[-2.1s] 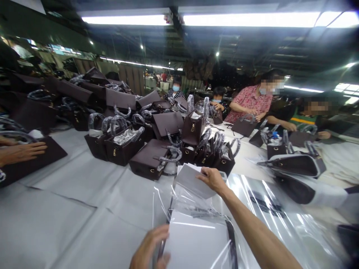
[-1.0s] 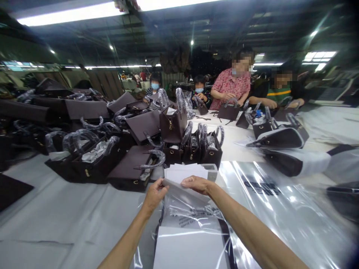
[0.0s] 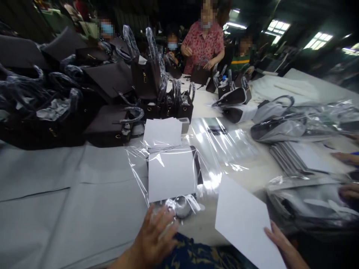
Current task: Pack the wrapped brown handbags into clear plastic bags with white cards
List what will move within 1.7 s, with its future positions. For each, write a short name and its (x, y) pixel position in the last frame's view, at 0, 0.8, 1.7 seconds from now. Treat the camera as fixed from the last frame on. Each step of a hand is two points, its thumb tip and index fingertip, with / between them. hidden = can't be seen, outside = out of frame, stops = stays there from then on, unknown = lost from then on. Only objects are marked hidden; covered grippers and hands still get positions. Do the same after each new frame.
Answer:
brown handbag wrapped in white sheet: (174, 179) (173, 160) (168, 146)
clear plastic bag: (170, 178) (169, 158) (166, 146)
white card with brown back: (246, 223) (204, 264) hidden
left hand: (174, 237)/(180, 229) (188, 188)/(184, 189) (175, 156)/(172, 150)
right hand: (264, 230)/(260, 219) outside (176, 189)/(173, 177)

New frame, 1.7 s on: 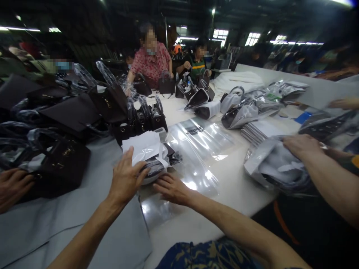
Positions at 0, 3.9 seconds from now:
brown handbag wrapped in white sheet: (147, 161) (168, 194)
clear plastic bag: (146, 161) (175, 192)
left hand: (147, 168)/(145, 164) (197, 226)/(188, 219)
right hand: (160, 199)/(155, 188) (167, 157)/(172, 160)

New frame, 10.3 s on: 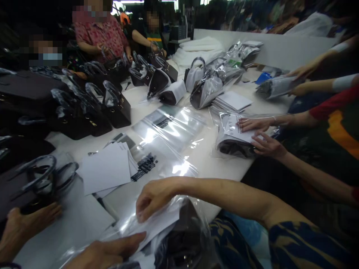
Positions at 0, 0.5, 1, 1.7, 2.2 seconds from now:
brown handbag wrapped in white sheet: (174, 243) (168, 238) (164, 246) outside outside
clear plastic bag: (160, 232) (148, 227) (150, 235) outside outside
right hand: (140, 219)/(140, 216) (105, 219)/(113, 219) (104, 199)/(106, 201) (139, 185)/(140, 179) (130, 211)/(135, 220)

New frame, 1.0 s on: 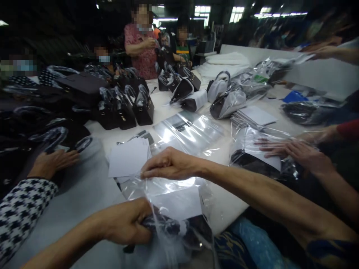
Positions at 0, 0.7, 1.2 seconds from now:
brown handbag wrapped in white sheet: (179, 232) outside outside
clear plastic bag: (171, 217) outside outside
left hand: (148, 234)/(151, 237) outside (120, 241)/(124, 237)
right hand: (148, 174)/(145, 178) (167, 173)/(167, 169) (162, 190)/(163, 199)

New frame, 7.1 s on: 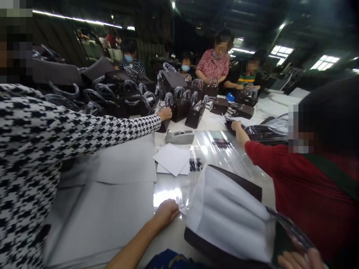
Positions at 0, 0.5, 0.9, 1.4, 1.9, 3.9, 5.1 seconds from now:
stack of white cards: (173, 160) (173, 160) (173, 160) (173, 160) (173, 160) (172, 160) (166, 147)
brown handbag wrapped in white sheet: hidden (214, 216) (223, 218) (223, 209) (224, 209) hidden hidden
left hand: (179, 213)/(177, 216) (191, 187)/(191, 184) (217, 192)/(218, 186) (221, 191)/(223, 190) (220, 191)/(220, 181) (164, 166)/(165, 167) (161, 152)/(157, 148)

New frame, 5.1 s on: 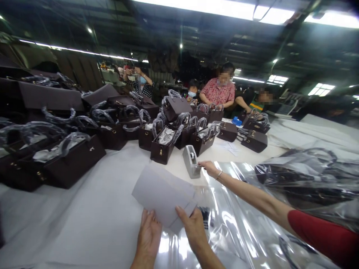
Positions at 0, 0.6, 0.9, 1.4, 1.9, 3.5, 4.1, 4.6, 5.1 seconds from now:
stack of white cards: (164, 196) (163, 196) (172, 170) (169, 162) (169, 164) (180, 196) (170, 184) (169, 181) (172, 179)
left hand: (156, 210)/(151, 201) (156, 213)/(150, 205) (156, 223)/(152, 216) unknown
right hand: (179, 208)/(177, 199) (179, 203)/(177, 196) (185, 175)/(185, 168) (179, 162)/(181, 158) (177, 165)/(180, 160) (190, 186)/(191, 184) (181, 177)/(182, 176) (177, 175)/(180, 172) (180, 175)/(182, 171)

